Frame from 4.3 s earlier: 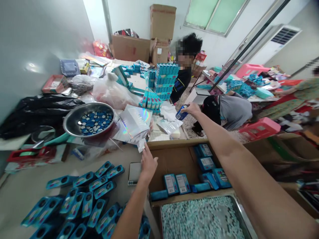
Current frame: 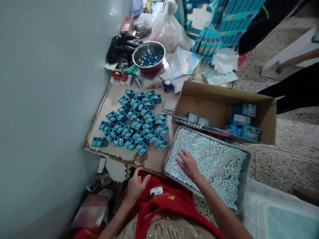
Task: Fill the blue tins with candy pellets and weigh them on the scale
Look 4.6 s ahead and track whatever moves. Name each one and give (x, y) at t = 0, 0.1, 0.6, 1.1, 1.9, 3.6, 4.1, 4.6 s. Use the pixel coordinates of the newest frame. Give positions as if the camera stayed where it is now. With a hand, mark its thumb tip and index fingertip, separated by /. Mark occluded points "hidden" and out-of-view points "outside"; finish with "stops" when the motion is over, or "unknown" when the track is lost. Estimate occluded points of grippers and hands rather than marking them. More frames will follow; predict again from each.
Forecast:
blue candy tin: (183, 119) (183, 119) (183, 119) (183, 119) (183, 119) (198, 104) (201, 100) (197, 105)
blue candy tin: (215, 127) (215, 127) (215, 127) (215, 127) (215, 127) (216, 127) (218, 115) (207, 123)
bunch of blue candy tins: (157, 133) (157, 133) (157, 133) (157, 133) (149, 130) (147, 124) stops
left hand: (147, 174)/(143, 169) (150, 178)/(144, 168) (144, 158)/(147, 156) (164, 161)/(168, 164) unknown
right hand: (177, 158)/(177, 154) (174, 160)/(174, 155) (178, 145)/(179, 141) (172, 125)/(173, 123) (155, 113)/(157, 109) (212, 113)/(215, 118) (217, 119)/(223, 112) (213, 122)/(214, 123)

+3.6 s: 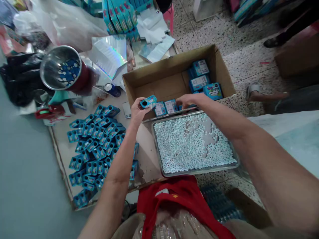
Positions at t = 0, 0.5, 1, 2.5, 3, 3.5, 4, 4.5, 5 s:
blue candy tin: (148, 102) (146, 101) (145, 108) (151, 178) (152, 155) (152, 158) (179, 148) (183, 133) (188, 139)
blue candy tin: (182, 106) (173, 102) (171, 113) (159, 167) (152, 146) (151, 148) (176, 140) (180, 126) (185, 131)
left hand: (150, 109)/(145, 101) (149, 103)/(141, 99) (151, 110)/(144, 104) (155, 185)/(161, 160) (154, 161)/(149, 147) (152, 160)/(148, 150) (175, 150)/(175, 141) (178, 133)/(181, 126) (186, 141)/(188, 131)
right hand: (171, 96)/(176, 99) (174, 109)/(175, 98) (175, 110)/(176, 111) (161, 163)/(156, 165) (161, 134)/(161, 127) (173, 148)/(172, 142) (203, 142)/(202, 136) (203, 134)/(207, 129) (210, 131)/(199, 131)

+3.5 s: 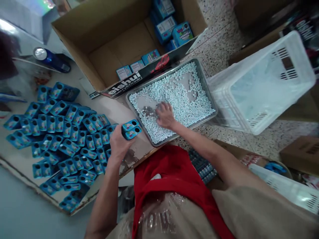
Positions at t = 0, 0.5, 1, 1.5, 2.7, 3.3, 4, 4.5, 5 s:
blue candy tin: (133, 133) (158, 115) (158, 98) (164, 103) (146, 100) (164, 105) (159, 108) (153, 112) (158, 109)
blue candy tin: (130, 125) (158, 109) (159, 93) (165, 97) (148, 95) (163, 98) (158, 101) (150, 104) (156, 102)
left hand: (134, 135)/(126, 127) (156, 118)/(153, 109) (155, 100)/(157, 92) (165, 107)/(165, 95) (146, 105)/(142, 94) (166, 110)/(161, 98) (165, 110)/(156, 100) (158, 113)/(144, 104) (159, 112)/(153, 102)
right hand: (155, 119)/(152, 113) (181, 103)/(179, 98) (181, 96)/(184, 90) (185, 87)/(175, 91) (179, 72)/(178, 73) (178, 87)/(170, 91) (184, 89)/(172, 98) (159, 114)/(159, 105) (172, 93)/(167, 96)

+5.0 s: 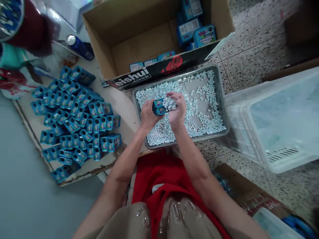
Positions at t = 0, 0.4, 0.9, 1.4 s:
blue candy tin: (160, 110) (160, 114) (146, 116) (113, 96)
blue candy tin: (160, 103) (159, 106) (141, 109) (105, 96)
left hand: (161, 114)/(157, 102) (162, 116)/(154, 104) (151, 119)/(137, 111) (119, 94)/(102, 100)
right hand: (175, 97)/(170, 99) (187, 103)/(178, 99) (174, 119)/(174, 111) (168, 123)/(171, 122)

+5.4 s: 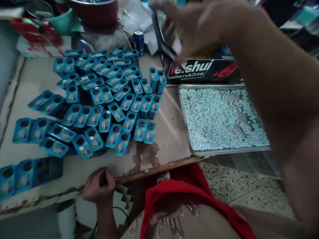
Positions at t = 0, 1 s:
small digital scale: (165, 35) (167, 128)
left hand: (108, 169)/(106, 168) (167, 158)/(166, 157)
right hand: (162, 22)/(165, 35) (171, 139)/(165, 121)

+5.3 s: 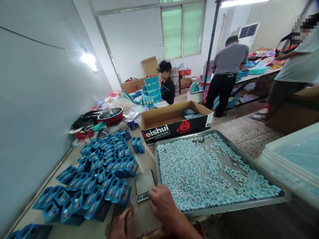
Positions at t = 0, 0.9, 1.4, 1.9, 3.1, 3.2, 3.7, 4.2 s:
small digital scale: (145, 185) (152, 186) stops
blue candy tin: (125, 195) (125, 195) (125, 195) (125, 195) (128, 193) (128, 193) (130, 183) (146, 175)
left hand: (130, 217)/(129, 210) (131, 223)/(133, 213) (134, 221)/(132, 213) (134, 216)/(130, 210) (131, 195)/(132, 192) (131, 196)/(132, 193) (134, 183)/(134, 180) (148, 174)/(148, 172)
right hand: (151, 199)/(151, 200) (150, 213)/(148, 200) (153, 197)/(152, 188) (181, 192)/(181, 186) (191, 176)/(195, 176) (192, 170)/(196, 172) (189, 165)/(194, 167) (185, 172)/(186, 166)

